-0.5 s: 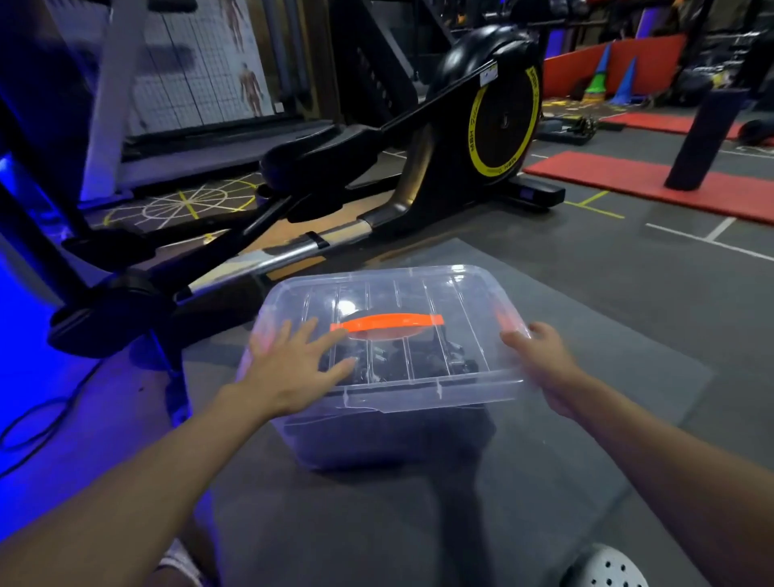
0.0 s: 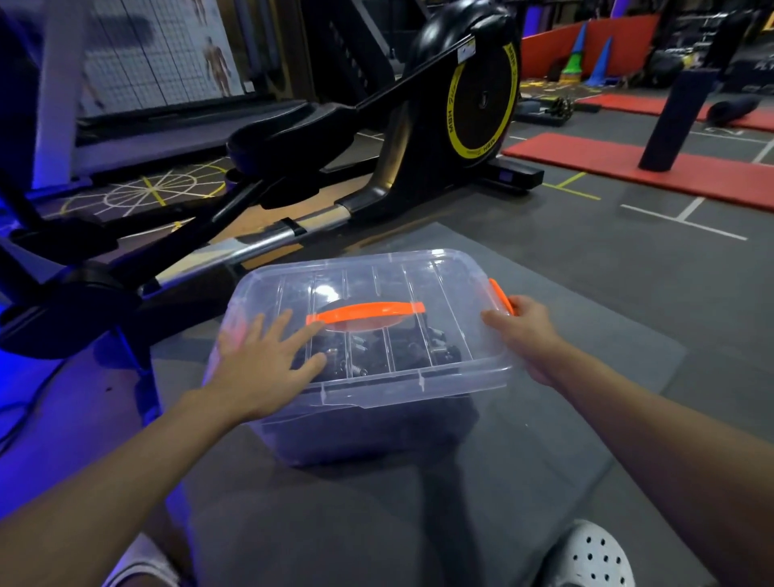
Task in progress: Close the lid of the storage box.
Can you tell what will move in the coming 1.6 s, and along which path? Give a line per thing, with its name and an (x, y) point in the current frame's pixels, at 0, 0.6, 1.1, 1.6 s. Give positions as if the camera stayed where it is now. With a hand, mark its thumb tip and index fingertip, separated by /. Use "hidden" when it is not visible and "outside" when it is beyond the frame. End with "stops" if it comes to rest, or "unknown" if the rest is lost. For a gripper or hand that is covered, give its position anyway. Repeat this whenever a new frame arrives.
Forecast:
left hand: (322, 356)/(321, 317) (251, 332)/(210, 328) (237, 337)/(227, 359) (229, 333)/(226, 353)
right hand: (485, 315)/(488, 315) (466, 316)/(484, 296) (477, 315)/(488, 299) (489, 310)/(491, 311)

